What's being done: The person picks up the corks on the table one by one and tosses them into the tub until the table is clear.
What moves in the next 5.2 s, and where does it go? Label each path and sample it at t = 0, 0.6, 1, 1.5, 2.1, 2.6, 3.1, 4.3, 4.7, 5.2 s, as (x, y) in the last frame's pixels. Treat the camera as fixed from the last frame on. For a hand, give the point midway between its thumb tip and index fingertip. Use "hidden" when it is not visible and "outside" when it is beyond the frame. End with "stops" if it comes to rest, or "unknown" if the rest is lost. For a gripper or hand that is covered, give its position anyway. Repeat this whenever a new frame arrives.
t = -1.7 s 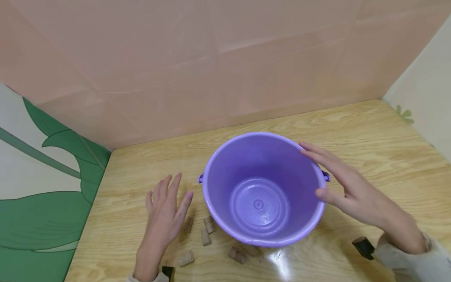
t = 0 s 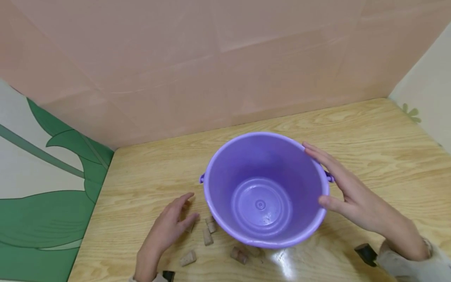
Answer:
tan cork stopper: (191, 226) (191, 226) (191, 226) (189, 222) (190, 221) (190, 221) (189, 219) (183, 207) stops
left hand: (204, 204) (203, 214) (201, 220) (202, 222) (203, 222) (202, 222) (201, 220) (195, 207) stops

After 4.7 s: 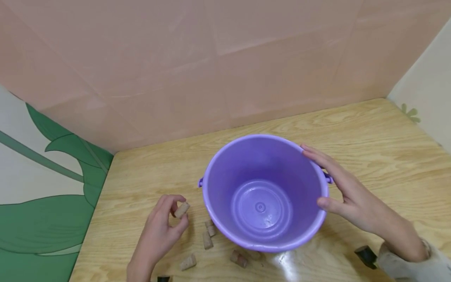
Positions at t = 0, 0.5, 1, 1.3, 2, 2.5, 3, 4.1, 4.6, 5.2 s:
tan cork stopper: (182, 210) (183, 209) (187, 208) (191, 206) (202, 203) (219, 201) (229, 196) (238, 191) (241, 183) (247, 185)
left hand: (193, 210) (194, 207) (198, 205) (201, 203) (215, 199) (232, 199) (243, 195) (253, 193) (256, 184) (260, 185)

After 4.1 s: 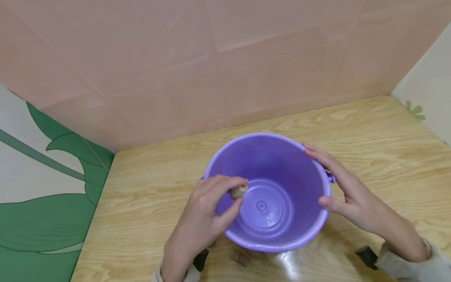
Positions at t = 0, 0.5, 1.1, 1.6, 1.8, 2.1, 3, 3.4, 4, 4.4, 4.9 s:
tan cork stopper: (238, 191) (241, 183) (247, 184) (244, 185) (244, 187) (244, 191) (243, 204) stops
left hand: (253, 193) (256, 183) (260, 185) (257, 187) (257, 186) (258, 185) (256, 180) (253, 182) (236, 184) (230, 184) (208, 186)

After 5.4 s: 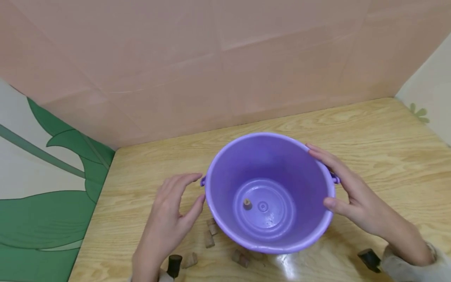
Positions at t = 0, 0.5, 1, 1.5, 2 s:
left hand: (211, 188) (212, 191) (216, 196) (224, 200) (229, 204)

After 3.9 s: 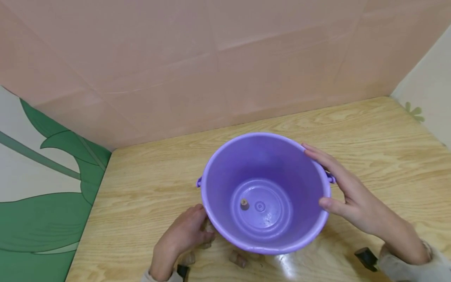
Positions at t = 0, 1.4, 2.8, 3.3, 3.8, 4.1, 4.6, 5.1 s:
tan cork stopper: (209, 226) (189, 205) (185, 203) (209, 202) (228, 197) (236, 197) (253, 191) (268, 194)
left hand: (224, 224) (204, 206) (200, 204) (222, 202) (241, 199) (249, 199) (266, 193) (280, 196)

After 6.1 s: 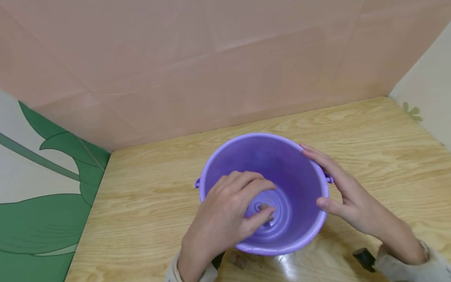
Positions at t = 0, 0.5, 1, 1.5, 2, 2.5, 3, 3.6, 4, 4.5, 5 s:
tan cork stopper: (269, 208) (272, 222) stops
left hand: (282, 199) (280, 197) (276, 194) (269, 194) (256, 197) (228, 197) (205, 195) (207, 205) (212, 216) (217, 231) (216, 240)

